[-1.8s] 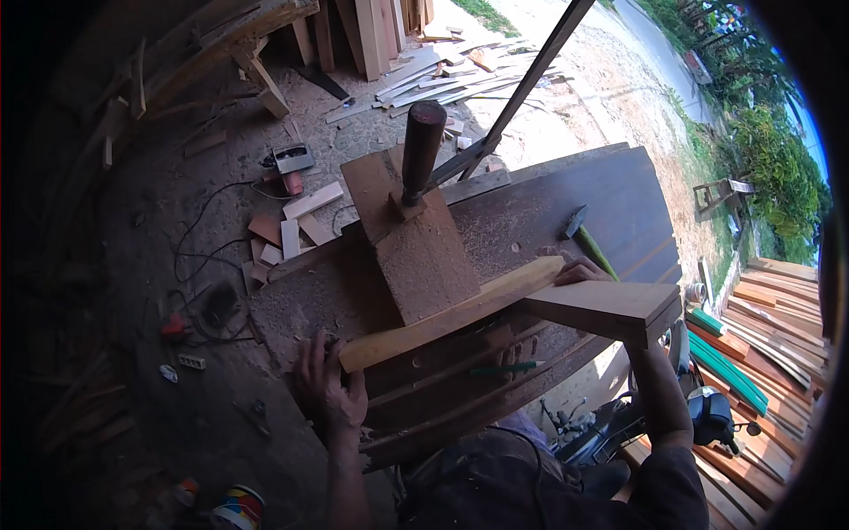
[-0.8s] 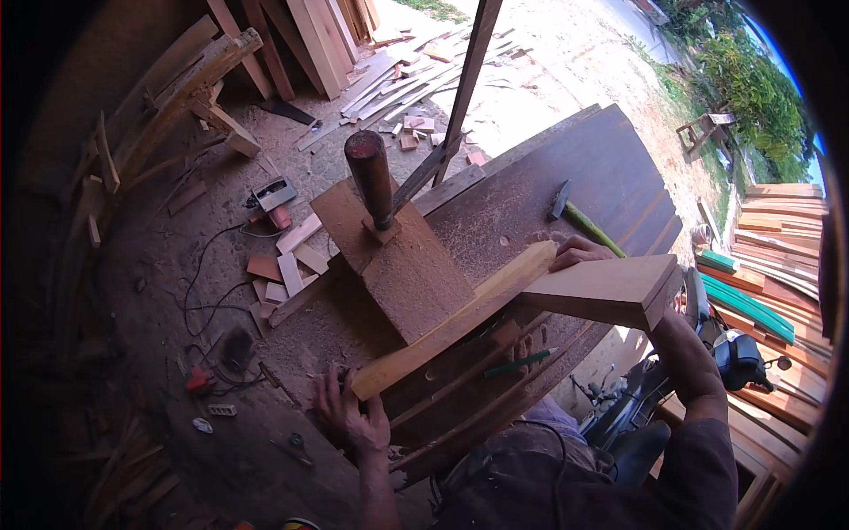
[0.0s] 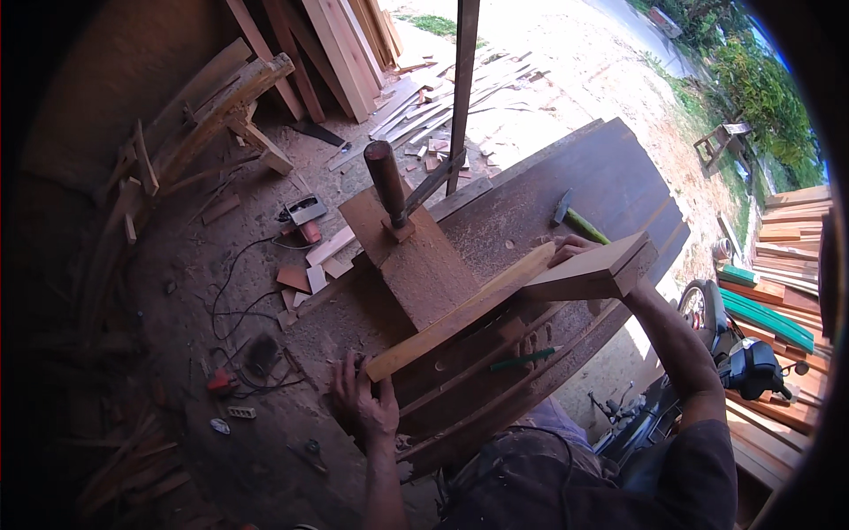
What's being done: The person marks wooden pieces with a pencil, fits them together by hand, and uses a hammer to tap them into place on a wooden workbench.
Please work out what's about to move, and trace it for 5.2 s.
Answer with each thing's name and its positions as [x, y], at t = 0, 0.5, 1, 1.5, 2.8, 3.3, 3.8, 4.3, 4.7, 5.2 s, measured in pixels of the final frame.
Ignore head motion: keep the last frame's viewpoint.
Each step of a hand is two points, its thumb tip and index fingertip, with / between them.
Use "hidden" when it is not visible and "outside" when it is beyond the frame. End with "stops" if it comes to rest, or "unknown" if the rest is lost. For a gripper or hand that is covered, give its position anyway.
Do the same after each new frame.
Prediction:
slotted wooden block: [593, 273] [579, 248] [561, 259] [509, 307] [510, 307] [515, 305] [603, 238] [587, 259] [606, 264] [612, 269]
bar clamp with wooden handle: [387, 183] [387, 183] [387, 183] [382, 170] [385, 162] [385, 170] [390, 179] stops
left hand: [386, 372]/[367, 360] [384, 368]/[363, 354] [383, 221]/[319, 202] [405, 145]/[400, 170] [405, 119]/[400, 152] [411, 146]/[399, 147] [366, 383]/[345, 373] [384, 376]/[367, 370] stops
right hand: [565, 285]/[553, 268] [559, 282]/[551, 259] [584, 294]/[578, 265] [543, 334]/[535, 299] [542, 330]/[536, 293] [549, 328]/[549, 287] [585, 286]/[584, 258] [565, 281]/[556, 258] [569, 284]/[562, 261] [571, 287]/[563, 263]

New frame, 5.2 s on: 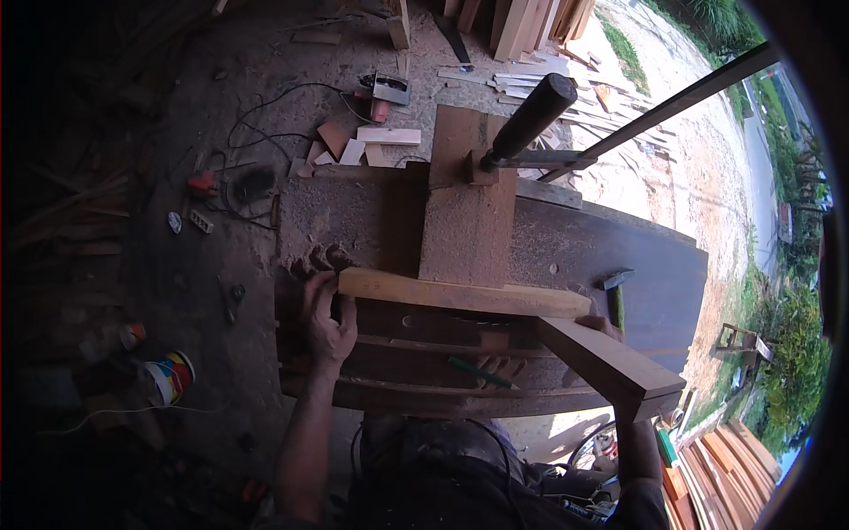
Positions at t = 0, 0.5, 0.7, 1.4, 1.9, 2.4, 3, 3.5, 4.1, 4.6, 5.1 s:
slotted wooden block: [613, 364] [396, 311] [307, 302] [329, 311] [319, 319] [411, 306] [160, 350] [178, 376] [153, 299] [134, 262] [150, 262]
green pencil: [482, 372] [482, 372] [482, 372] [482, 372] [482, 372] [469, 361] [406, 364] [422, 364] [433, 382] hidden hidden
left hand: [347, 293]/[340, 279] [337, 312]/[326, 290] [362, 322]/[348, 297] [366, 312]/[359, 292] [361, 319]/[354, 300] [434, 324]/[394, 280] [165, 361]/[157, 345] [168, 377]/[171, 375] [142, 295]/[145, 298] [129, 248]/[137, 249] [141, 253]/[149, 257]
right hand: [570, 347]/[580, 322] [440, 357]/[442, 334] [394, 321]/[391, 300] [569, 343]/[586, 322] [581, 338]/[596, 319] [499, 375]/[504, 354] [432, 377]/[435, 364] [441, 373]/[446, 374] [446, 368]/[460, 376] [410, 367]/[436, 381] [418, 369]/[437, 376]

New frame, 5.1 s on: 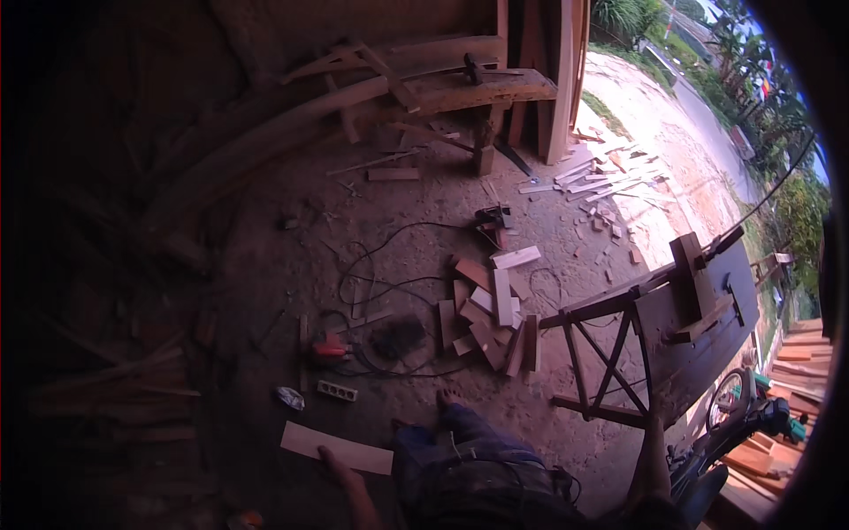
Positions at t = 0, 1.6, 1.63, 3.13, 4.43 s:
slotted wooden block: [337, 449] [274, 433] [273, 435] [266, 449] [265, 444]
left hand: [326, 443]/[323, 443] [276, 430]/[273, 437] [273, 432]/[271, 439] stops
right hand: [660, 400]/[667, 398] [341, 367]/[338, 358] [340, 368]/[337, 358] [345, 382]/[343, 376] [350, 384]/[347, 381]

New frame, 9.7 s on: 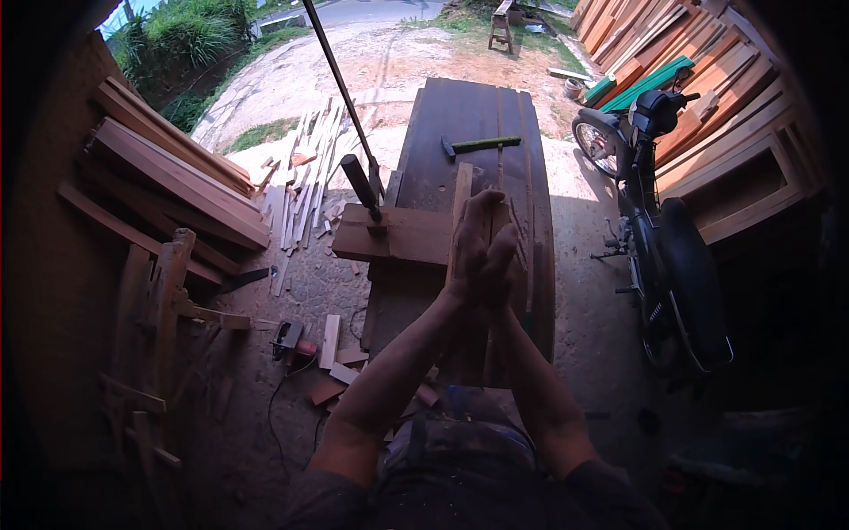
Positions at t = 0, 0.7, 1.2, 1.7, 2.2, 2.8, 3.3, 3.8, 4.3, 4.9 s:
slotted wooden block: [496, 242] [495, 236] [493, 222] [492, 212] [494, 203] [493, 193] [495, 180] [499, 155] [485, 173] [299, 452]
left hand: [505, 230]/[497, 197] [502, 223]/[496, 193] [503, 206]/[495, 177] [504, 193]/[497, 165] [502, 182]/[495, 156] [505, 171]/[497, 146] [502, 156]/[494, 133] [502, 125]/[495, 106] [534, 302]/[550, 279] [327, 451]/[283, 444]
right hand: [475, 250]/[482, 234] [473, 246]/[483, 229] [471, 235]/[479, 221] [477, 222]/[488, 207] [478, 215]/[488, 198] [484, 204]/[498, 189] [485, 188]/[499, 174] [484, 165]/[491, 154] [488, 207]/[463, 190] [346, 454]/[310, 424]

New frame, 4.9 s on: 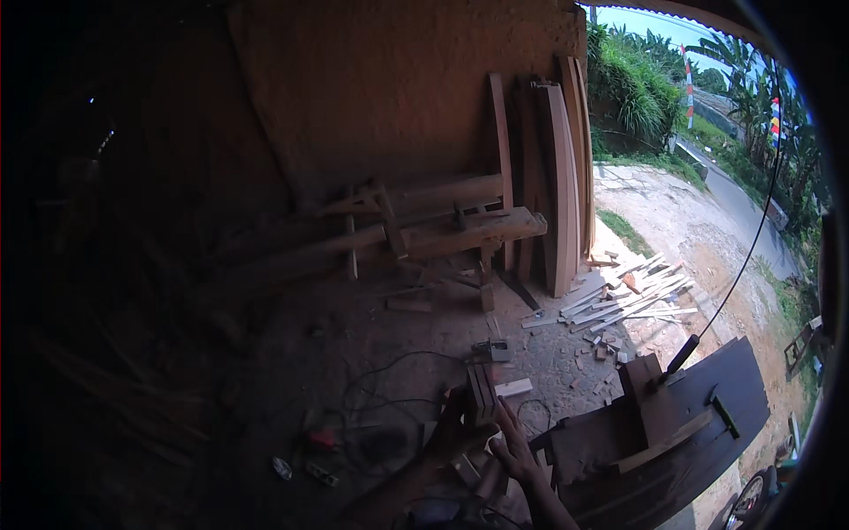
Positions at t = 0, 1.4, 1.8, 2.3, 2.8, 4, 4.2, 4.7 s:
slotted wooden block: [483, 404] outside outside outside outside [190, 529] [180, 523] [181, 520]
metal try square: hidden hidden outside outside outside [187, 528] stops
left hand: [500, 427]/[489, 390] [339, 526]/[341, 529] outside outside outside outside/[180, 523] outside/[178, 518] outside/[183, 517]
right hand: [496, 442]/[505, 405] [447, 474]/[450, 479] [452, 482]/[456, 486] [411, 529]/outside outside outside/[217, 529] outside/[217, 527] outside

